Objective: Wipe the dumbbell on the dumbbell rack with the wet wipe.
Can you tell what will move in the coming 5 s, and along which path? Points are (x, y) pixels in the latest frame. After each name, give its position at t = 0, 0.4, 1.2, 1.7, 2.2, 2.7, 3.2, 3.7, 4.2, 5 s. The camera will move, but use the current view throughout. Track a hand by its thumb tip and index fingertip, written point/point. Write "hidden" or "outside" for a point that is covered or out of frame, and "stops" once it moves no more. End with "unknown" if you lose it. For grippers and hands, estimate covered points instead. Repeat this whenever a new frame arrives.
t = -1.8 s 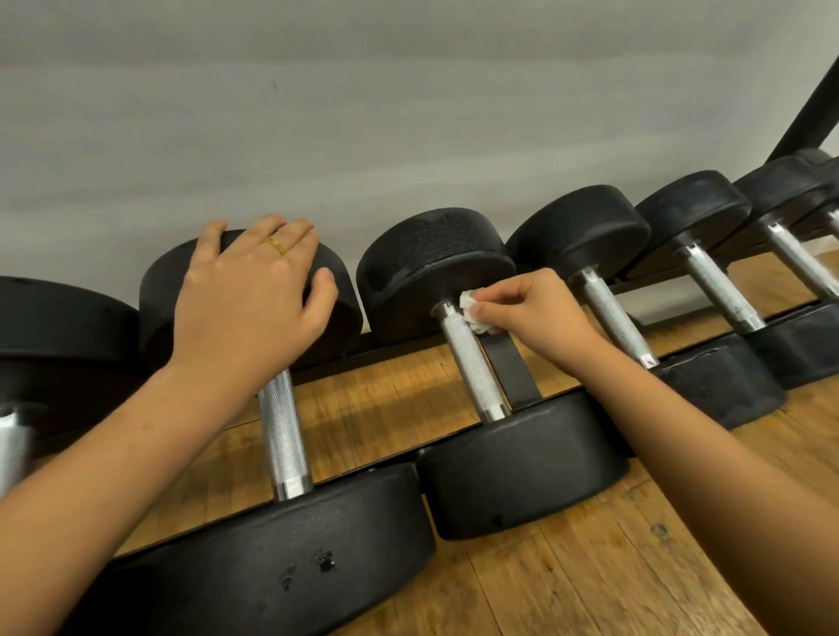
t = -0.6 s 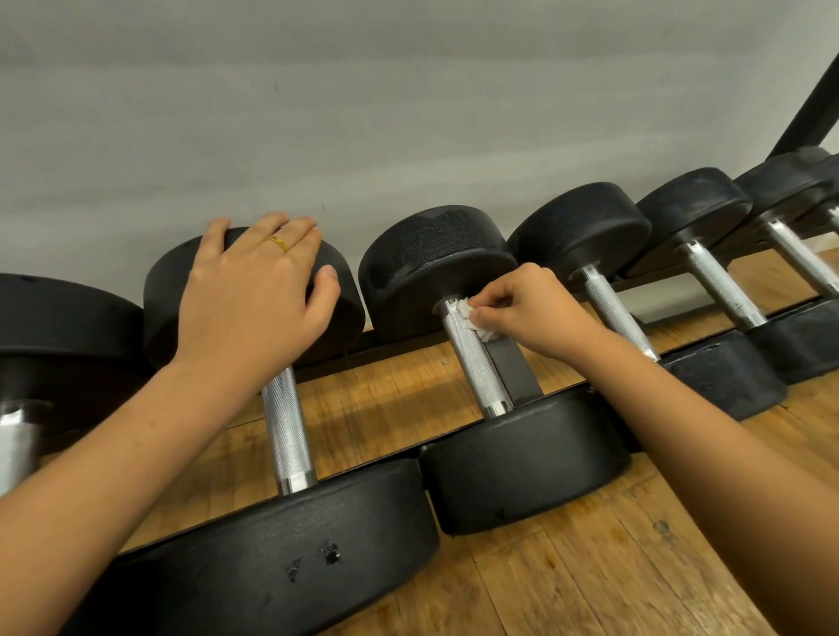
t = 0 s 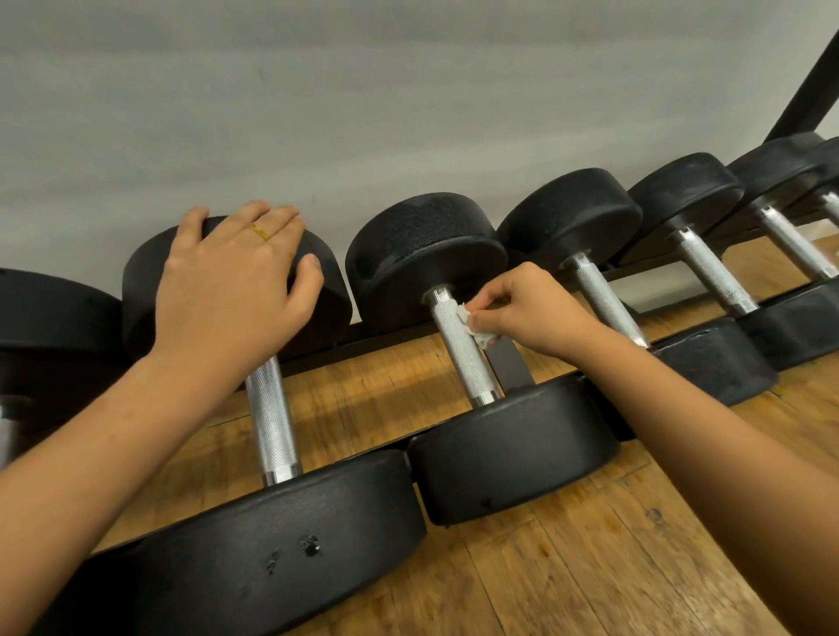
white wet wipe: (475, 325) (486, 355) (440, 310) (459, 332) (470, 372) (438, 300) (443, 312) (462, 361) (439, 330) (457, 359)
right hand: (470, 320)/(465, 320) (479, 352)/(480, 348) (443, 301)/(435, 294) (460, 322)/(450, 315) (466, 363)/(457, 357) (454, 295)/(434, 284) (452, 317)/(442, 311) (472, 364)/(460, 358) (465, 314)/(422, 306) (500, 328)/(433, 343)

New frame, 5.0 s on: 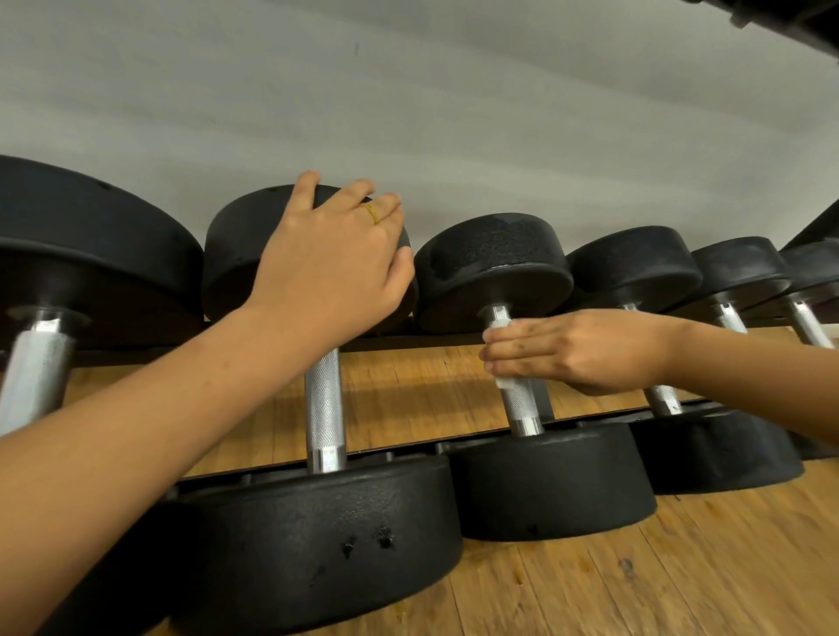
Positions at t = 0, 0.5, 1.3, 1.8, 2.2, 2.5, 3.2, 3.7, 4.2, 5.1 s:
white wet wipe: (505, 379) (500, 352) (494, 358) (513, 395) (514, 395) (536, 357) (644, 437) (642, 445) (650, 456) (644, 439)
left hand: (402, 241)/(383, 210) (405, 239)/(385, 206) (405, 242)/(383, 210) (404, 242)/(386, 207) (407, 243)/(387, 208) (409, 247)/(391, 207) (408, 245)/(394, 204) (477, 330)/(465, 294) (454, 344)/(450, 277) (454, 606)/(462, 559)
right hand: (553, 359)/(487, 359) (565, 344)/(483, 329) (538, 347)/(474, 349) (562, 365)/(495, 375) (548, 372)/(498, 375) (559, 375)/(527, 346) (651, 453)/(640, 423) (652, 450)/(636, 426) (656, 462)/(637, 442) (653, 450)/(633, 426)

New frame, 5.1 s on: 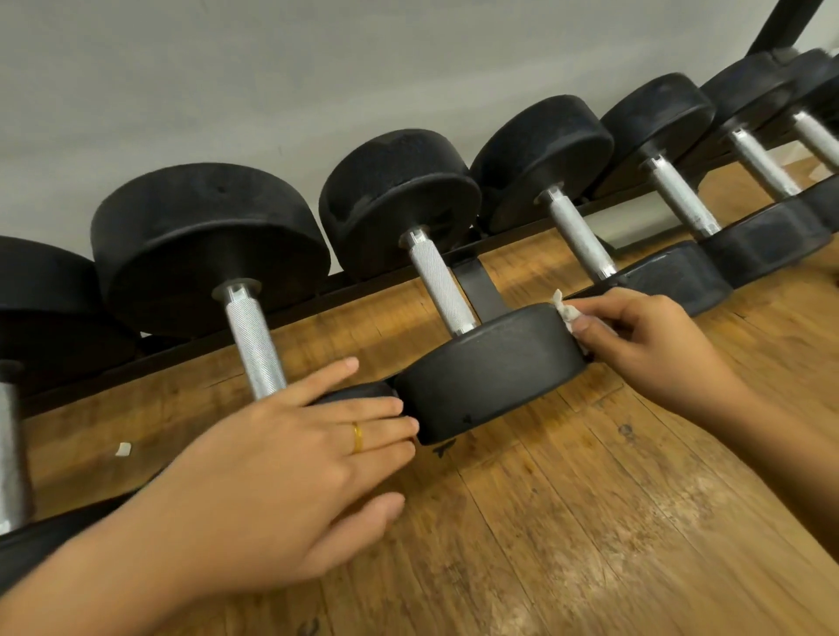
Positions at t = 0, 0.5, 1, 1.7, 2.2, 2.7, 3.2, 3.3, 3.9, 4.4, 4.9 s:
white wet wipe: (566, 312) (575, 333) (566, 329) (546, 345) (525, 319) (505, 337) (485, 356) (476, 353) (426, 365) (411, 378) (426, 413)
left hand: (392, 497)/(408, 462) (397, 486)/(403, 463) (398, 489)/(401, 464) (396, 486)/(402, 460) (403, 486)/(410, 462) (402, 485)/(410, 462) (402, 482)/(405, 460) (402, 482)/(405, 460) (398, 483)/(400, 451) (259, 527)/(273, 429) (122, 573)/(136, 494)
right hand: (575, 319)/(555, 304) (577, 336)/(561, 324) (574, 336)/(556, 318) (562, 351)/(540, 332) (544, 324)/(526, 303) (557, 386)/(521, 340) (530, 436)/(501, 360) (520, 429)/(493, 347) (484, 451)/(443, 365) (458, 458)/(422, 393) (492, 468)/(433, 409)

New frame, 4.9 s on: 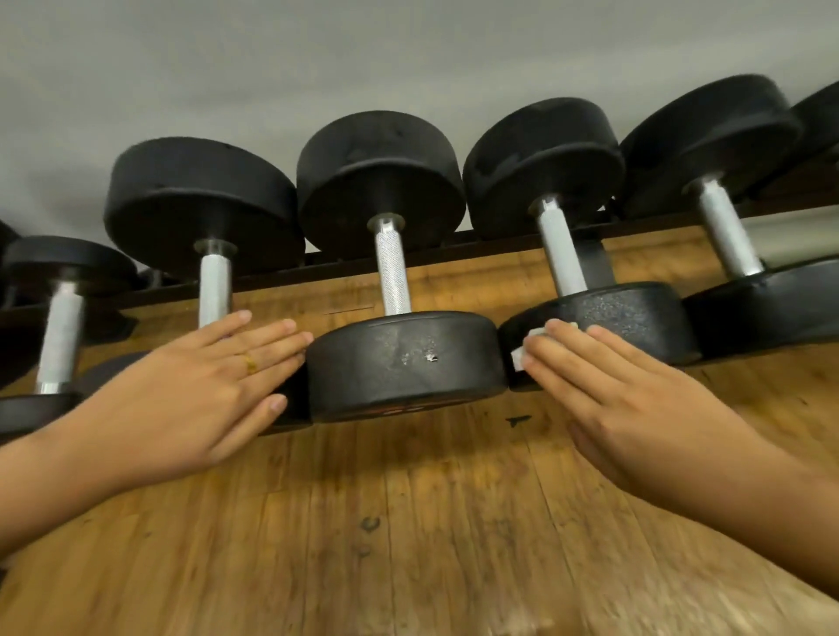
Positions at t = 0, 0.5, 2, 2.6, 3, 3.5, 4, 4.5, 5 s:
white wet wipe: (524, 353) (532, 369) (435, 139) (428, 123) (364, 127) (424, 143) (417, 123) (402, 129) (350, 129)
left hand: (290, 389)/(297, 349) (282, 395)/(298, 343) (277, 389)/(285, 351) stops
right hand: (574, 415)/(533, 350) (580, 379)/(532, 359) (444, 148)/(438, 122) (417, 133)/(435, 111) (372, 159)/(377, 116) (415, 176)/(409, 146) (403, 149)/(404, 137) (386, 173)/(396, 140) (351, 194)/(363, 120)

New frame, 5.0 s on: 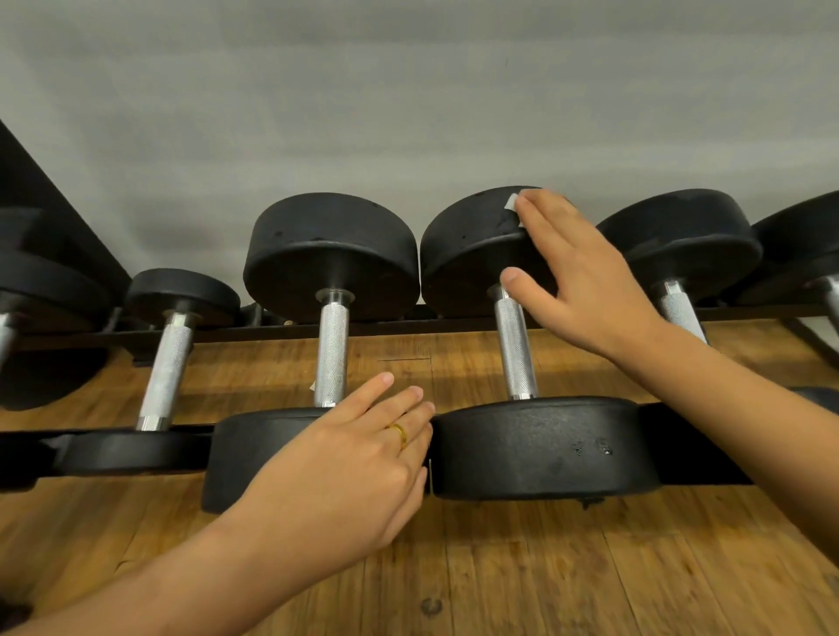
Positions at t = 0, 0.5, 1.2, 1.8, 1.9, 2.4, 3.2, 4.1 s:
white wet wipe: (514, 205) (451, 208) (465, 199) (477, 192) (498, 186) (582, 286) (532, 311) (538, 339)
right hand: (509, 266)/(521, 196) (454, 266)/(456, 203) (435, 293)/(422, 242) (475, 261)/(483, 187) (490, 239)/(501, 179) (582, 292)/(580, 262) (523, 302)/(517, 298) (533, 335)/(523, 329)

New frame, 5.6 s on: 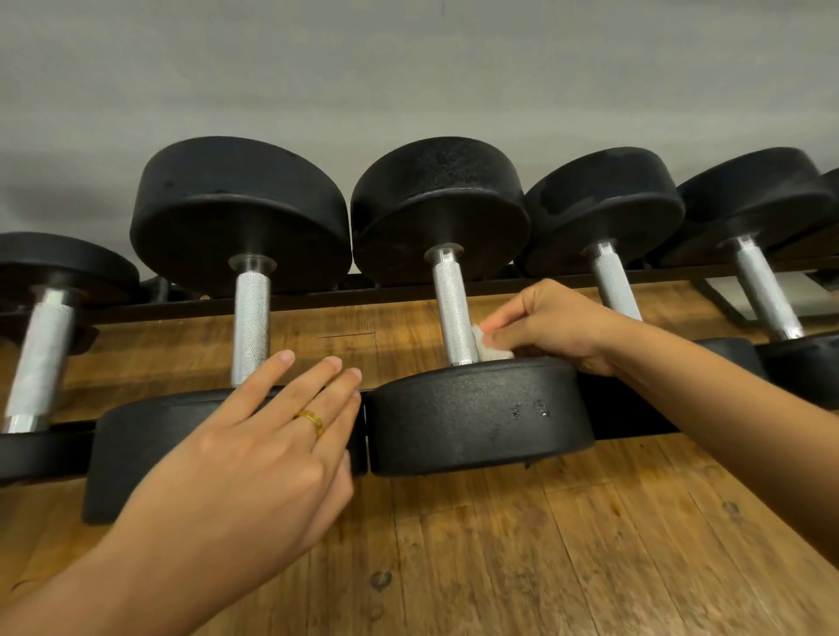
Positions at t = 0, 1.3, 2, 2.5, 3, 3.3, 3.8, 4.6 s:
white wet wipe: (489, 346) (471, 296) (481, 334) (463, 269) (470, 293) (471, 304) (477, 319) (462, 298)
right hand: (487, 347)/(477, 339) (469, 294)/(467, 295) (475, 333)/(475, 330) (464, 259)/(465, 258) (464, 277)/(460, 264) (464, 293)/(463, 293) (466, 316)/(469, 316) (456, 291)/(451, 285)

